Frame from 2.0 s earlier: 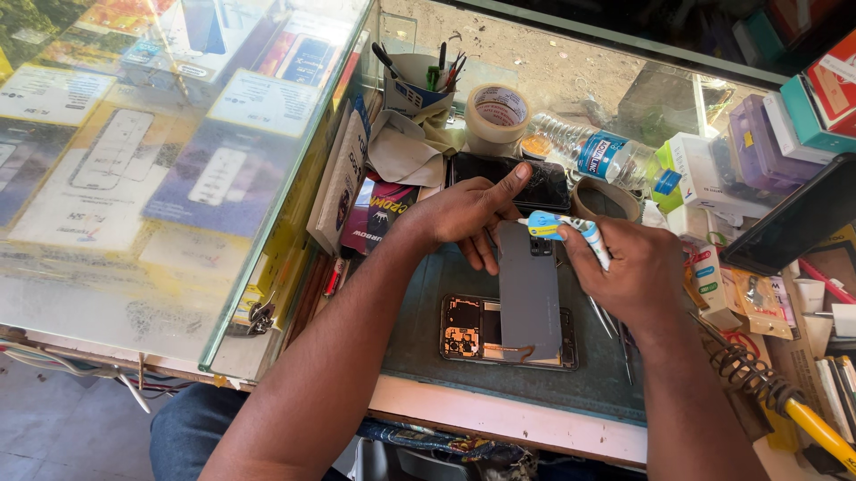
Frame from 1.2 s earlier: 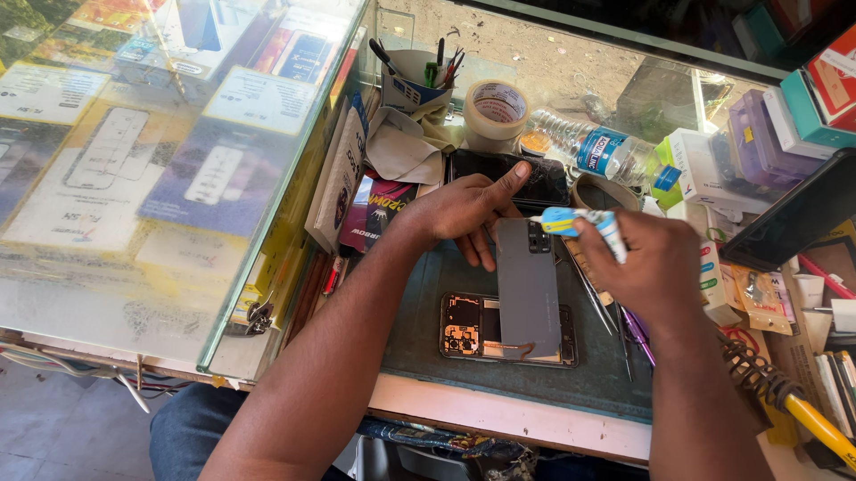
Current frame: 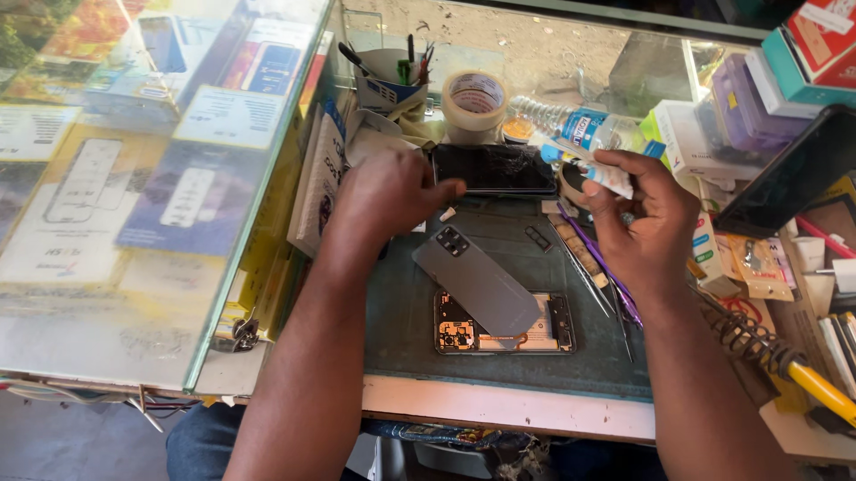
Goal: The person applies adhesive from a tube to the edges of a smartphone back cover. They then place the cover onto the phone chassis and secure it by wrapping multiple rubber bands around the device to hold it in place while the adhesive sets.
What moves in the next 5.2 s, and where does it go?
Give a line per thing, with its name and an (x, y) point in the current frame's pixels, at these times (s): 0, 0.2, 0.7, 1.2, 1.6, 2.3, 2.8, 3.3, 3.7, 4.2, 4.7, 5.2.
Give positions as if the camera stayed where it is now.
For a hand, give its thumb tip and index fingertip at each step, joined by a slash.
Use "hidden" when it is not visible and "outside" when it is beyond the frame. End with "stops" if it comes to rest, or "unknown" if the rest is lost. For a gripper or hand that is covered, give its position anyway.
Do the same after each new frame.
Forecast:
blue and white adhesive tube: (586, 163) (565, 166) (452, 98) (450, 114) (465, 129) (492, 187) (509, 193) (513, 193) (511, 193) (512, 194) (515, 202) (508, 202)
small white tube cap: (447, 214) (447, 214) (447, 214) hidden hidden (585, 164) (566, 176) (563, 177) (553, 178) (548, 181) (557, 192) (530, 201)
left hand: (464, 189)/(419, 201) (512, 175)/(495, 195) (460, 112)/(454, 110) (457, 130)/(453, 114) (463, 149)/(456, 136) (519, 208)/(476, 183) (527, 216)/(497, 185) (528, 218)/(498, 188) (529, 216)/(492, 197) (528, 215)/(497, 190) (525, 227)/(492, 201) (515, 230)/(485, 203)
right hand: (589, 183)/(600, 156) (570, 197)/(581, 160) (500, 225)/(480, 198) (497, 247)/(450, 217) (492, 229)/(485, 217) (594, 156)/(586, 154) (577, 168)/(572, 164) (575, 167)/(571, 168) (564, 181)/(560, 172) (559, 183)/(554, 176) (547, 201)/(547, 185) (532, 198)/(536, 207)

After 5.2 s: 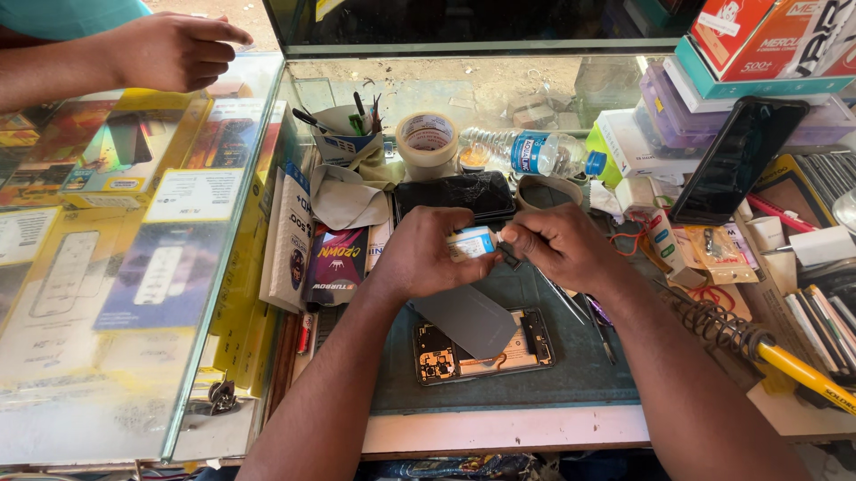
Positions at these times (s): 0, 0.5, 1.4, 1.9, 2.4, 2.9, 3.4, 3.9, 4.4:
blue and white adhesive tube: (471, 243) (479, 237) (635, 243) (626, 253) stops
grey phone back cover: (463, 313) (463, 313) (463, 313) (460, 318) (470, 325) (524, 229) (505, 236) (506, 246) (496, 312)
left hand: (491, 265)/(462, 245) (505, 268)/(471, 234) (512, 240)/(494, 234) (481, 220)/(465, 220) (465, 206)/(452, 209) (457, 195)/(455, 198) (475, 233)/(476, 228) (479, 236)/(483, 225) (420, 214)/(447, 177)
right hand: (502, 234)/(510, 240) (514, 221)/(523, 225) (640, 196)/(674, 210) (454, 323)/(485, 271) (474, 322)/(469, 283) (550, 233)/(550, 205) (538, 231)/(531, 215) (544, 260)/(483, 226) (518, 362)/(479, 284)

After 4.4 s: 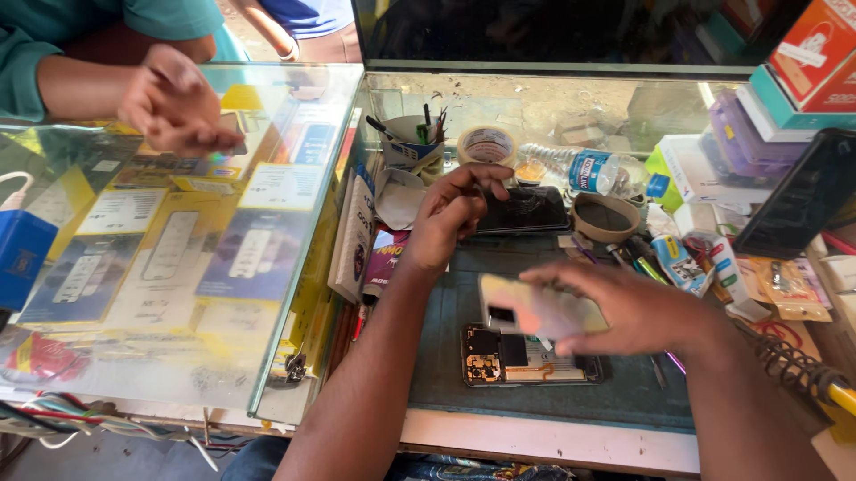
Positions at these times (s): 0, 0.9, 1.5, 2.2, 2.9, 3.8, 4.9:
grey phone back cover: (542, 309) (521, 339) (519, 336) (522, 368) (531, 357) (546, 352) (563, 382)
smartphone chassis: (531, 355) (531, 355) (531, 355) (521, 381) (531, 371) (546, 365) (563, 375)
left hand: (478, 205)/(507, 171) (502, 222)/(528, 210) (511, 218)/(529, 208) (479, 344)/(468, 297) (461, 324)/(469, 298) (497, 366)/(493, 307) (525, 365)/(515, 338)
right hand: (561, 359)/(527, 279) (551, 383)/(494, 315) (545, 368)/(507, 309) (545, 390)/(513, 324) (536, 380)/(513, 328) (600, 357)/(586, 327) (597, 354)/(594, 331)

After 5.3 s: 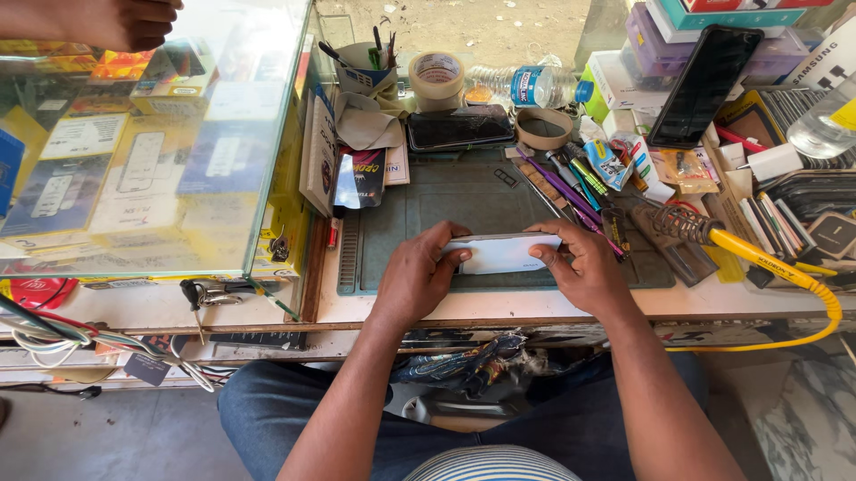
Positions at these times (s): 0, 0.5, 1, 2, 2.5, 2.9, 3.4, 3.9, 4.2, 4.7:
smartphone chassis: (502, 249) (473, 246) (431, 228) (424, 241) (425, 251) (479, 260) (488, 271) (501, 263) (500, 262) (489, 255)
small black SIM tray: (504, 176) (504, 176) (508, 177) (467, 192) (473, 191) (512, 179) (529, 262) (536, 263) (521, 259) (501, 252)
left hand: (470, 250)/(466, 236) (421, 230)/(468, 220) (420, 203)/(412, 187) (412, 205)/(419, 192) (414, 212)/(412, 199) (477, 264)/(467, 244) (487, 276)/(490, 259) (499, 269)/(499, 255) (498, 269)/(499, 251) (494, 263)/(495, 246)
right hand: (532, 250)/(530, 230) (500, 293)/(502, 277) (506, 199)/(511, 187) (478, 196)/(465, 190) (487, 192)/(479, 184) (522, 187)/(524, 175) (537, 270)/(561, 245) (541, 271)/(569, 254) (535, 268)/(559, 252) (506, 277)/(516, 257)

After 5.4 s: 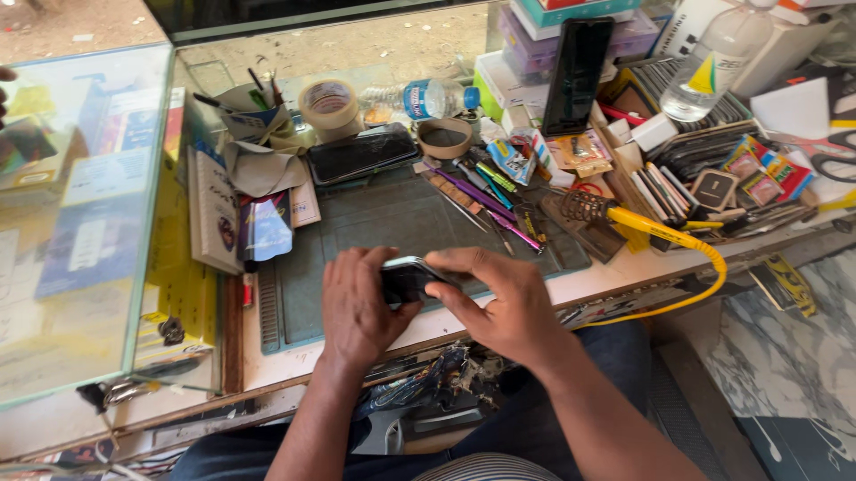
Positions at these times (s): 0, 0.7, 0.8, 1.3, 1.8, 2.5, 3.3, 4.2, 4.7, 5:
grey phone back cover: hidden hidden hidden hidden hidden hidden (351, 409) (402, 432) (409, 444) (413, 449)
smartphone chassis: (415, 279) (370, 273) (369, 272) (366, 275) (360, 276) (367, 274) (344, 409) (396, 432) (404, 443) (406, 448)
yellow soldering iron: (638, 222) (624, 227) (618, 225) (595, 234) (575, 232) stops
soldering iron stand with coil: (582, 220) (580, 218) (578, 219) (566, 218) (551, 225) stops
red rubber band: hidden hidden hidden (590, 186) (581, 196) (653, 172) (427, 256) (420, 258) stops
red rubber band: hidden hidden hidden (597, 185) (620, 178) (663, 165) (451, 247) (409, 340) (413, 352) (414, 362)
left hand: (415, 300)/(391, 249) (393, 287)/(350, 243) (394, 286)/(350, 243) (395, 288)/(348, 243) (388, 290)/(344, 245) (394, 291)/(346, 247) (343, 413)/(377, 334) (379, 428)/(439, 405) (400, 446)/(445, 414) (413, 445)/(457, 411)
right hand: (432, 294)/(440, 260) (646, 245)/(645, 225) (635, 241)/(637, 222) (676, 245)/(604, 230) (594, 206)/(589, 196) (658, 202)/(661, 207) (442, 260)/(444, 252) (423, 358)/(418, 348) (427, 375)/(417, 363) (427, 390)/(420, 378)

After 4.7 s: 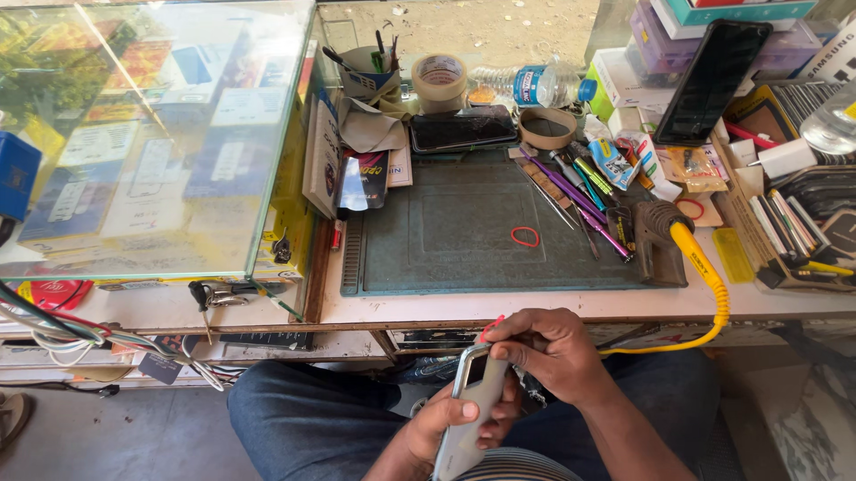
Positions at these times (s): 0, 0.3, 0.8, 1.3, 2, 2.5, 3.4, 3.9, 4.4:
grey phone back cover: (471, 412) (474, 416) (470, 407) (470, 399) (485, 400) (459, 396) (411, 387) hidden hidden
smartphone chassis: (465, 409) (468, 413) (466, 404) (465, 395) (482, 400) (476, 373) (406, 385) (498, 428) (472, 377)
red rubber band: (491, 327) (492, 336) (527, 320) (505, 349) (526, 347) (476, 377) (495, 359) (512, 414) (484, 381)
left hand: (466, 410)/(508, 395) (480, 412)/(520, 396) (483, 422)/(513, 358) (476, 419)/(496, 356) (488, 452)/(513, 385) (487, 414)/(476, 336) (408, 423)/(445, 341) outside/(492, 377) (487, 414)/(477, 347)
right hand: (500, 353)/(492, 338) (499, 366)/(494, 353) (528, 342)/(523, 332) (505, 372)/(508, 337) (535, 348)/(529, 348) (481, 450)/(485, 436) (718, 326)/(633, 336) (575, 464)/(483, 360) outside/(503, 437)

